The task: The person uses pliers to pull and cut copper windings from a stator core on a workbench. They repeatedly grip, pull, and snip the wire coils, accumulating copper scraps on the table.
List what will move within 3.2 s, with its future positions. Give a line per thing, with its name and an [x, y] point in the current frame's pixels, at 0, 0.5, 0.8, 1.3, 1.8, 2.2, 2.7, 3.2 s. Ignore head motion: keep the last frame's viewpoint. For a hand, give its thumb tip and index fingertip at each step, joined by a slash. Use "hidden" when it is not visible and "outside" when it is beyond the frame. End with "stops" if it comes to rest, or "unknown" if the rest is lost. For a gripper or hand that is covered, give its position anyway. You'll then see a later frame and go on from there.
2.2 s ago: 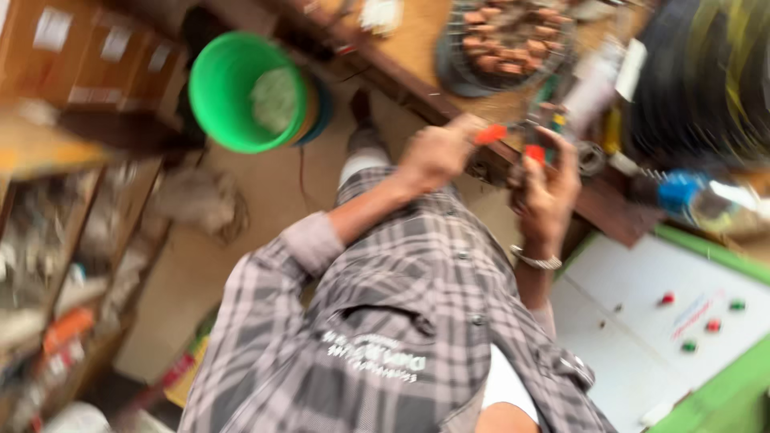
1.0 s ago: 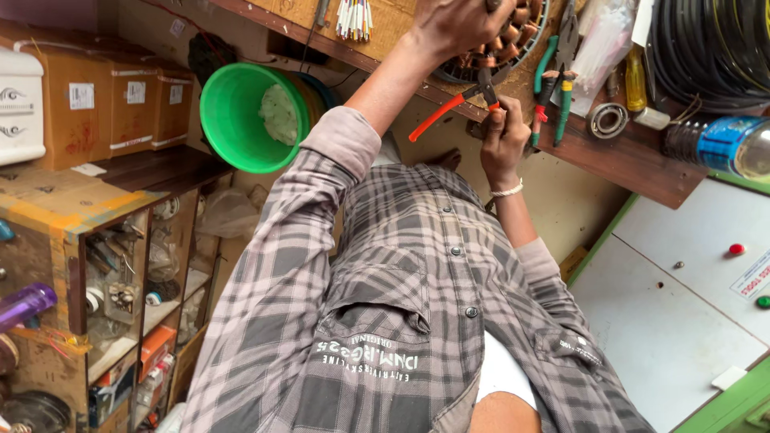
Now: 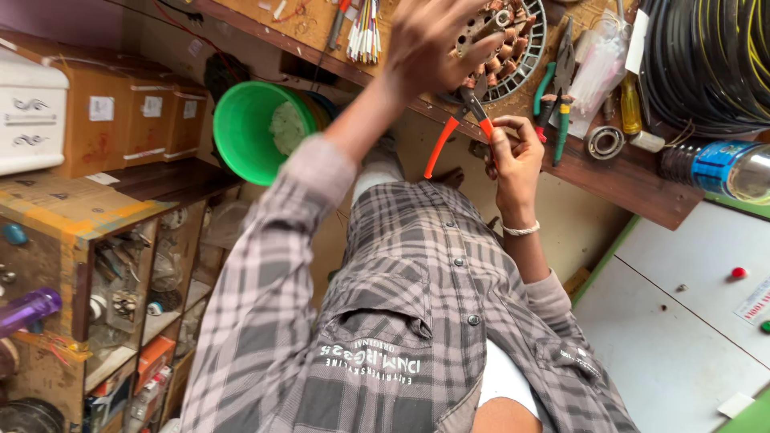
orange-handled cutting pliers: [468, 118] [474, 117] [468, 116] [461, 123] [453, 129] [457, 134] [457, 133] [532, 132]
stator core with copper windings: [491, 38] [470, 30] [470, 30] [470, 30] [474, 34] [477, 37] [476, 45] hidden
left hand: [490, 41]/[481, 3] [437, 164]/[437, 150] [440, 166]/[441, 153] [436, 160]/[436, 157] unknown
right hand: [493, 127]/[495, 121] [487, 134]/[494, 117] [483, 130]/[489, 115] [471, 124]/[449, 131] [446, 147]/[436, 124] [457, 143]/[434, 131] [436, 146]/[434, 140] [512, 144]/[530, 119]

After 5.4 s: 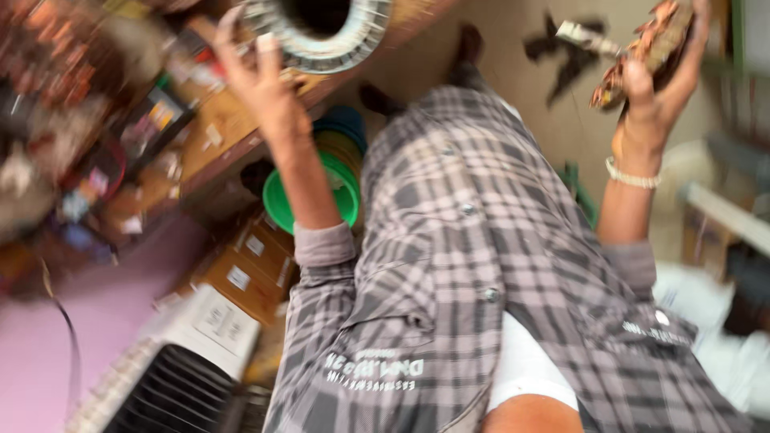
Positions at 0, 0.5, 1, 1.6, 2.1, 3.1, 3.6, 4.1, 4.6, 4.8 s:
teal-handled needle-nose pliers: outside outside outside outside outside [465, 75] [457, 77] [434, 87] [423, 81] [434, 91]
stator core with copper windings: [644, 54] [332, 37] [336, 62] [336, 62] [336, 62] [376, 30] [376, 33] [374, 36] stops
grey slotted round motor housing: [318, 17] [368, 40] stops
left hand: [271, 33]/[233, 9] [283, 121]/[284, 111] [300, 110]/[292, 98] [367, 158]/[357, 148] [337, 140]/[322, 128] [388, 77]/[369, 0] [384, 77]/[365, 15] [379, 87]/outside [376, 91]/outside [377, 96]/outside
right hand: [629, 64]/[689, 3] [326, 83]/[297, 39] outside [487, 20]/[478, 11] outside [469, 71]/[458, 44] [471, 62]/[457, 39] [440, 74]/[429, 42] [437, 94]/[423, 72] [445, 110]/[426, 103]

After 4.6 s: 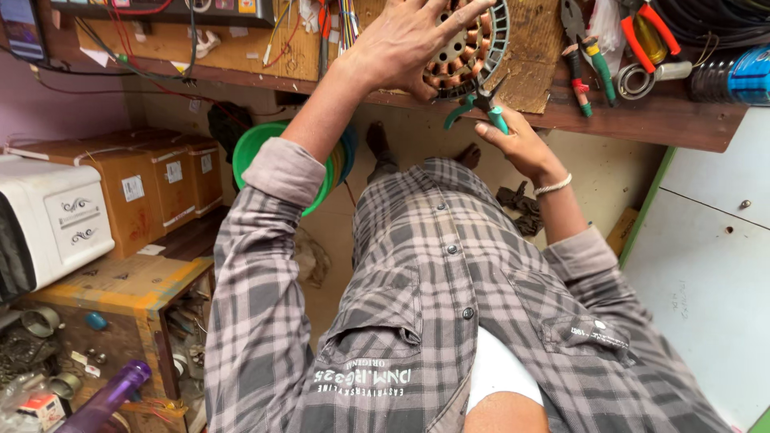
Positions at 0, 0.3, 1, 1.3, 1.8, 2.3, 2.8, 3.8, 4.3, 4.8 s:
teal-handled needle-nose pliers: [481, 105] [486, 118] [491, 103] [494, 105] [493, 100] [481, 108] [528, 102] [504, 116] [488, 119] [494, 129]
stator core with copper windings: [448, 45] [448, 46] [441, 44] [436, 36] [427, 41] [432, 45] [440, 44] [454, 43] stops
small copper wire clump: hidden hidden hidden hidden hidden [462, 69] [526, 58] stops
left hand: [423, 94]/outside [422, 99]/outside [415, 100]/[484, 8] [411, 97]/[477, 4] [408, 102]/[466, 6] [412, 106]/[469, 12] [439, 88]/[467, 6] [465, 81]/[460, 10] [461, 84]/[455, 13] [463, 87]/[461, 19]
right hand: [474, 126]/[470, 103] [472, 144]/[458, 130] [495, 132]/[468, 113] [497, 127]/[469, 121] [488, 111]/[474, 134] [473, 112]/[482, 114] [511, 107]/[523, 110] [503, 128]/[508, 98] [477, 128]/[491, 92] [493, 136]/[473, 140]

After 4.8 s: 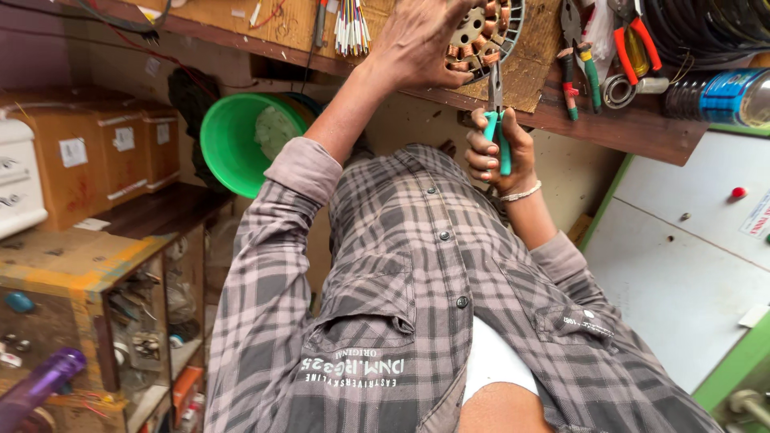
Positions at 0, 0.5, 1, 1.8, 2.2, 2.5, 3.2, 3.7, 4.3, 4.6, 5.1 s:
teal-handled needle-nose pliers: [494, 115] [480, 107] [485, 109] [523, 90] [519, 122] [510, 111] [487, 112] [481, 103] [494, 102] [499, 108] [522, 93]
small copper wire coil: hidden hidden hidden hidden hidden hidden hidden [471, 59] [489, 58] [503, 63] [516, 48]
left hand: [464, 70]/outside [466, 76]/[476, 0] [466, 73]/[473, 7] [494, 62]/outside [469, 80]/[479, 2] [472, 79]/[479, 1] [468, 80]/[477, 6] [467, 72]/[472, 1] [472, 72]/[473, 1] [464, 64]/outside unknown
right hand: [492, 123]/[472, 125] [463, 119]/[467, 93] [466, 116]/[464, 116] [520, 83]/[534, 78] [519, 132]/[530, 103] [509, 120]/[517, 86] [492, 120]/[471, 113] [470, 113]/[480, 99] [481, 117]/[474, 104] [479, 117]/[481, 100] [522, 94]/[531, 86]

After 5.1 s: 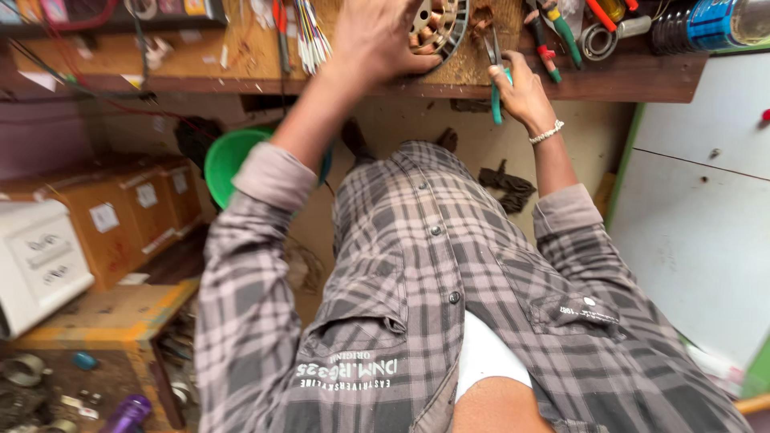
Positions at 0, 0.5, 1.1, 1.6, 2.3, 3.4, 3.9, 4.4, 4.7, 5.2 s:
teal-handled needle-nose pliers: [497, 71] [471, 92] [464, 92] [456, 102] [457, 90] [463, 85] [455, 93] [449, 87] [450, 88] [462, 110]
stator core with copper windings: [417, 16] [412, 16] [415, 18] [415, 19] [403, 9] hidden hidden [408, 27] [403, 25] [423, 25]
tangled copper wire bundle: hidden hidden hidden hidden hidden [440, 46] [431, 51] [423, 63] [424, 68] [468, 54]
right hand: [496, 72]/[505, 63] [473, 109]/[479, 72] [455, 108]/[465, 64] [451, 111]/[436, 119] [453, 109]/[430, 85] [451, 110]/[437, 90] [441, 103]/[449, 117] [442, 90]/[450, 92] [443, 93]/[450, 89] [467, 118]/[460, 131]

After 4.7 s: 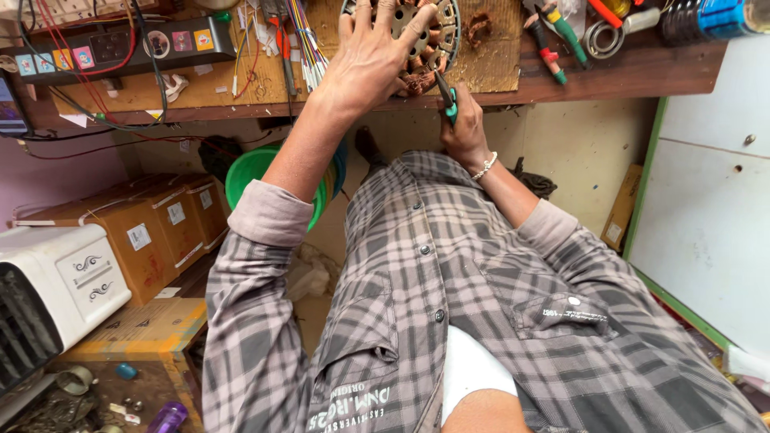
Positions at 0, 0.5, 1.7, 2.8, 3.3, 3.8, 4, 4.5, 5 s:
teal-handled needle-nose pliers: [448, 99] [458, 120] [520, 98] [510, 62] [517, 62] [555, 105] [545, 107] [509, 79] [517, 85]
stator core with copper windings: [399, 41] [418, 39] [412, 34] [398, 49] [338, 56] [338, 56] [338, 56] [338, 56] [346, 68]
tangled copper wire bundle: [420, 82] [458, 65] [524, 50] hidden hidden hidden [428, 31] [417, 58] [417, 58]
left hand: [389, 76]/[430, 1] [417, 77]/outside [405, 67]/[423, 14] [383, 37]/[377, 37] [351, 57]/[368, 65] [430, 22]/[421, 10] [432, 39]/[398, 16] [366, 127]/[347, 102] [375, 87]/[362, 74]
right hand: [442, 104]/[448, 99] [464, 128]/[459, 141] [503, 102]/[504, 106] [518, 46]/[527, 44] [527, 45]/[538, 59] [554, 111]/[555, 110] [541, 111]/[548, 110] [507, 88]/[514, 72] [517, 91]/[522, 79]

